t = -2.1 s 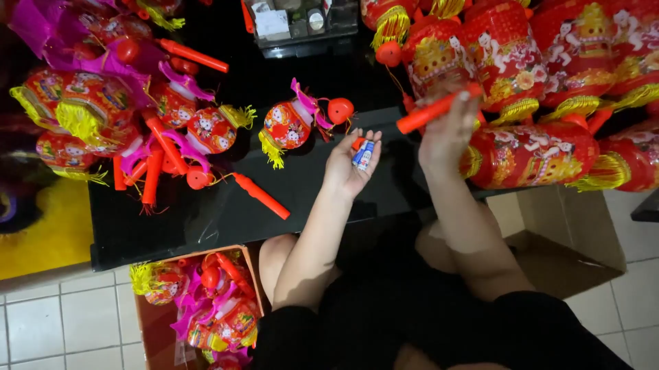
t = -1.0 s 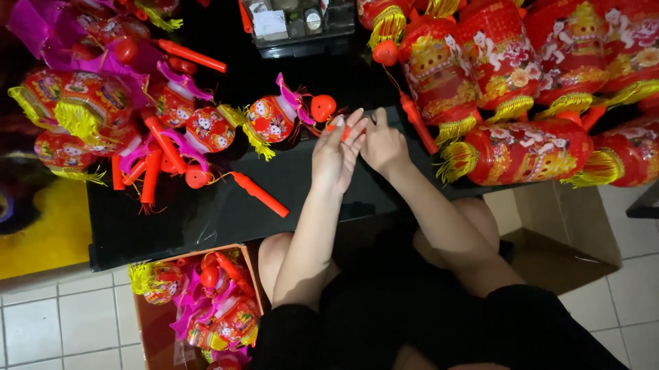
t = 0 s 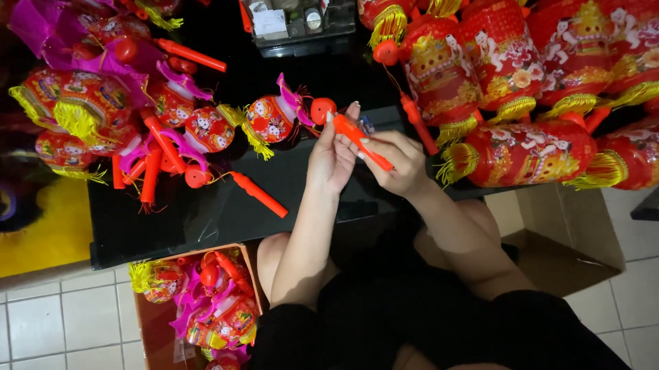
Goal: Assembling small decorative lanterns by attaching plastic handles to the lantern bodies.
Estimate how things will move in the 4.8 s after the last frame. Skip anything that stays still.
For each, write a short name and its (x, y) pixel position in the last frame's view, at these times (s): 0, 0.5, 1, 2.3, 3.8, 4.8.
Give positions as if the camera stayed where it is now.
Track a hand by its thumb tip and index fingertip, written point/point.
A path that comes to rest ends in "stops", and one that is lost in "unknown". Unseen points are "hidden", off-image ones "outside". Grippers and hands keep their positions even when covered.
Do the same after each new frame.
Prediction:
small red lantern with pink roof: (271, 118) (271, 118) (271, 118) (271, 118) (271, 118) (330, 147)
red plastic lantern handle: (364, 144) (364, 142) (364, 140) (362, 134) (368, 141) (384, 137)
left hand: (335, 117)/(342, 118) (324, 116)/(336, 113) (329, 116)/(331, 114) (342, 118)/(335, 105) (357, 132)/(344, 117) (345, 144)/(323, 121)
right hand: (361, 147)/(361, 142) (364, 142)/(364, 140) (363, 143)/(366, 136) (366, 146)/(372, 128) (364, 156)/(377, 139) (388, 141)/(379, 135)

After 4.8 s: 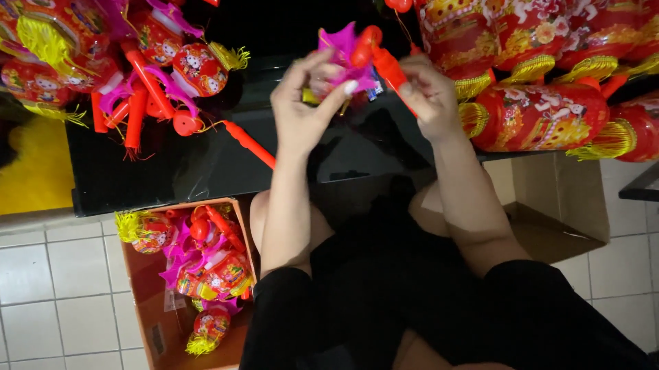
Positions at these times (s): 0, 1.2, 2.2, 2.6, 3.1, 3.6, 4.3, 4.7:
small red lantern with pink roof: (338, 78) (200, 242) (153, 294) stops
red plastic lantern handle: (395, 78) (210, 217) (225, 269) stops
small red lantern with pink roof: (199, 70) hidden hidden hidden (190, 57) (147, 56) (316, 57) (355, 72)
left hand: (352, 83)/(330, 53) (219, 253)/(171, 249) (251, 141)/(187, 117) (214, 74)/(202, 51) (223, 82)/(151, 39) (163, 95)/(87, 68) (325, 103)/(324, 74) (317, 61)/(345, 56)
right hand: (399, 84)/(389, 78) (225, 219)/(219, 194) (277, 256)/(264, 246) (354, 175)/(340, 167) (364, 175)/(347, 165) (371, 133)/(361, 74) (363, 83)/(380, 24) (404, 59)/(398, 19)

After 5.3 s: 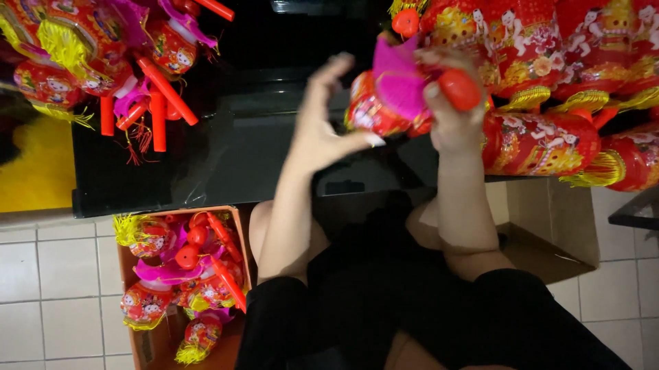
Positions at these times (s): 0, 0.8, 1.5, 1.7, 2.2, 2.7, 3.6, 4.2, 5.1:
small red lantern with pink roof: (387, 101) (399, 106) (379, 110) (367, 111) (342, 106) (322, 95) (327, 107) (330, 102) (348, 94)
red plastic lantern handle: hidden hidden hidden hidden (400, 122) (414, 83) (445, 66) (418, 81) (424, 77)
left hand: (379, 141)/(345, 62) (412, 147)/(376, 99) (393, 156)/(361, 66) (378, 137)/(360, 89) (343, 122)/(332, 73) (310, 109)/(300, 64) (315, 119)/(323, 79) (324, 112)/(327, 77) (360, 123)/(343, 73)
right hand: (429, 86)/(432, 61) (454, 76)/(453, 58) (412, 94)/(411, 70) (405, 98)/(409, 48) (391, 106)/(386, 76) (403, 92)/(404, 64) (436, 67)/(455, 46) (422, 71)/(406, 65) (394, 92)/(399, 72)

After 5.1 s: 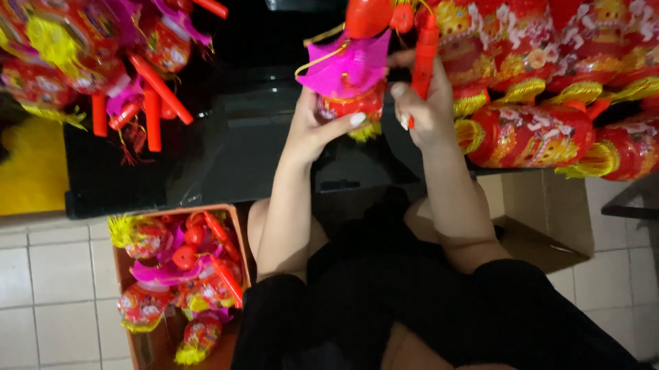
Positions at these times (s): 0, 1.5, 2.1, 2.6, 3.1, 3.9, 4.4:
small red lantern with pink roof: (348, 87) (375, 70) (376, 71) (373, 69) (362, 83) (316, 69) (351, 83)
red plastic lantern handle: (422, 70) (436, 71) (430, 82) (432, 74) (430, 71) (419, 83) (438, 75)
left hand: (361, 117)/(342, 67) (291, 77)/(276, 70) (341, 91)/(337, 92) (301, 76)/(302, 79) (379, 127)/(344, 72) (347, 93)/(295, 64) (368, 129)/(330, 62)
right hand: (394, 85)/(399, 65) (404, 74)/(413, 71) (410, 73)/(412, 79) (410, 71)/(408, 73) (408, 74)/(401, 78) (389, 94)/(389, 103) (408, 78)/(405, 84)

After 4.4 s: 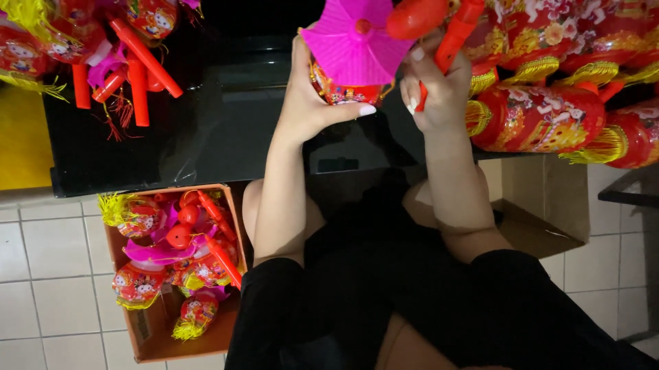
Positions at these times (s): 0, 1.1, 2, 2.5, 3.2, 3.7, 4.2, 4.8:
small red lantern with pink roof: (353, 57) (374, 47) (366, 55) (368, 43) (371, 38) (407, 21) (373, 43) (366, 48)
red plastic lantern handle: (449, 49) (415, 82) (416, 82) (417, 75) (413, 79) (439, 72) (411, 82) (416, 73)
left hand: (370, 109)/(331, 32) (389, 120)/(379, 77) (384, 101)/(380, 80) (365, 97)/(363, 83) (390, 109)/(378, 48) (385, 131)/(371, 77) (392, 125)/(347, 28) (382, 109)/(371, 71)
right hand: (416, 52)/(413, 59) (375, 92)/(391, 45) (373, 108)/(387, 64) (374, 106)/(388, 79) (373, 88)/(385, 61) (404, 77)/(423, 37) (374, 93)/(390, 51) (373, 95)/(384, 62)

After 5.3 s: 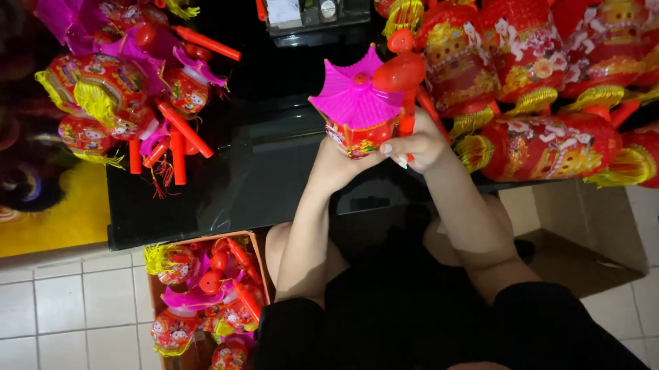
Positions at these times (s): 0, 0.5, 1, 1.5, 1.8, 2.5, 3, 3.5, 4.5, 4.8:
small red lantern with pink roof: (359, 108) (364, 109) (381, 90) (361, 103) (350, 106) (328, 111) (335, 117) (340, 116) (347, 117) (346, 115)
red plastic lantern handle: (407, 118) (413, 123) (421, 118) (407, 117) (401, 104) (405, 101) (394, 113) (396, 108) stops
left hand: (389, 158)/(372, 129) (385, 156)/(372, 130) (354, 142)/(342, 141) (352, 136)/(329, 89) (369, 150)/(336, 96) (332, 127)/(310, 100) (337, 127)/(322, 104) (351, 136)/(330, 106) (359, 137)/(335, 105) (352, 132)/(337, 105)
right hand: (380, 149)/(379, 130) (384, 150)/(386, 137) (392, 134)/(390, 112) (379, 139)/(383, 84) (367, 141)/(383, 86) (415, 83)/(388, 109) (395, 101)/(379, 109) (402, 97)/(381, 105) stops

